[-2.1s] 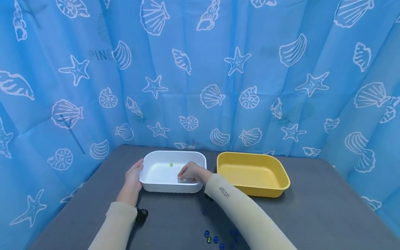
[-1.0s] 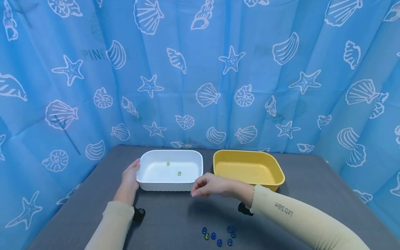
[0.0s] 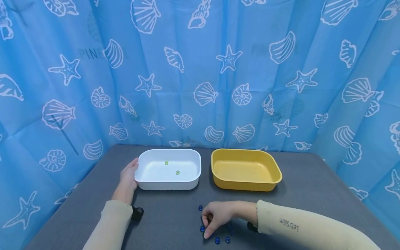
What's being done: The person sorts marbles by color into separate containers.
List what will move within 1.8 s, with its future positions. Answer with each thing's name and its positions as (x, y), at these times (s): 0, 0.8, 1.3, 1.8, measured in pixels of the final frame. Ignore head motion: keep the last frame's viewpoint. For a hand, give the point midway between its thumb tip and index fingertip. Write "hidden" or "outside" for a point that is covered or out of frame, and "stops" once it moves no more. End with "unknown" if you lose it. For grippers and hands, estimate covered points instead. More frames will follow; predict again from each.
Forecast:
green glass marble: (204, 234) (204, 234) (204, 226) (209, 208)
right hand: (212, 229) (211, 230) (211, 226) (215, 208)

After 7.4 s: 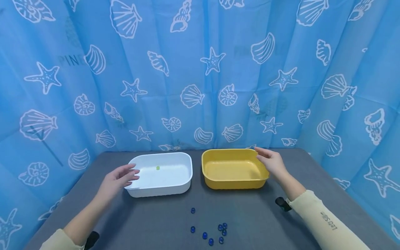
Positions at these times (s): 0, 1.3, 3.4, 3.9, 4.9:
blue glass marble: (193, 210) (193, 210) (196, 204) (206, 185) (220, 163)
left hand: (141, 169) (192, 208) (205, 204) (213, 187) (228, 165)
right hand: (262, 151) (272, 161) (273, 161) unknown

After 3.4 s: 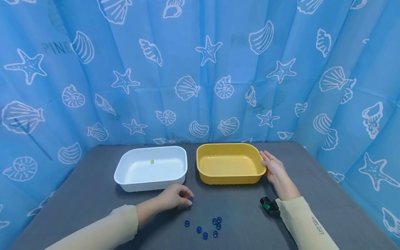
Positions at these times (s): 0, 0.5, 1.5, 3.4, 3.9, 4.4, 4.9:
blue glass marble: (191, 199) (201, 180) (216, 158) hidden (216, 167) stops
left hand: (200, 200) (208, 182) (224, 160) (227, 162) (217, 154) (207, 173) (198, 194)

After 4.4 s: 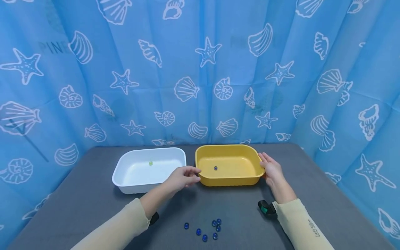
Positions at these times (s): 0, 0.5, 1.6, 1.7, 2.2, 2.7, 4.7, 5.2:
blue glass marble: (186, 226) (186, 226) (186, 226) (187, 225) (193, 214) (199, 188) hidden hidden
left hand: (206, 175) (198, 195) (195, 228) (195, 227) (201, 215) (207, 191) unknown

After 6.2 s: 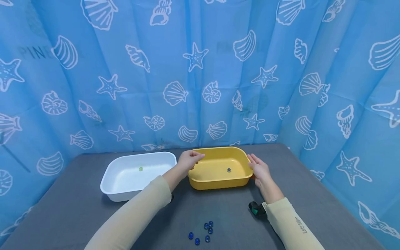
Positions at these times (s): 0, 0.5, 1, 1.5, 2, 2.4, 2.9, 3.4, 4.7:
blue glass marble: (191, 235) (191, 235) (191, 235) (191, 235) (191, 235) (190, 234) (192, 228) (193, 214) (202, 164)
left hand: (209, 157) (197, 178) (194, 219) (196, 234) (197, 236) (198, 236) (199, 230) (201, 217) (210, 167)

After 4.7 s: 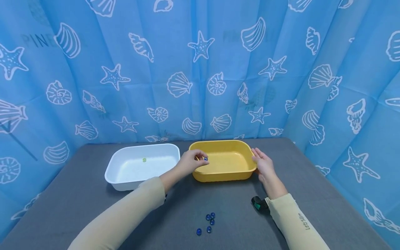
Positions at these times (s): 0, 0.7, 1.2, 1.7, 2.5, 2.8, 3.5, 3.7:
blue glass marble: (206, 158) (213, 160) (212, 164) (211, 167) stops

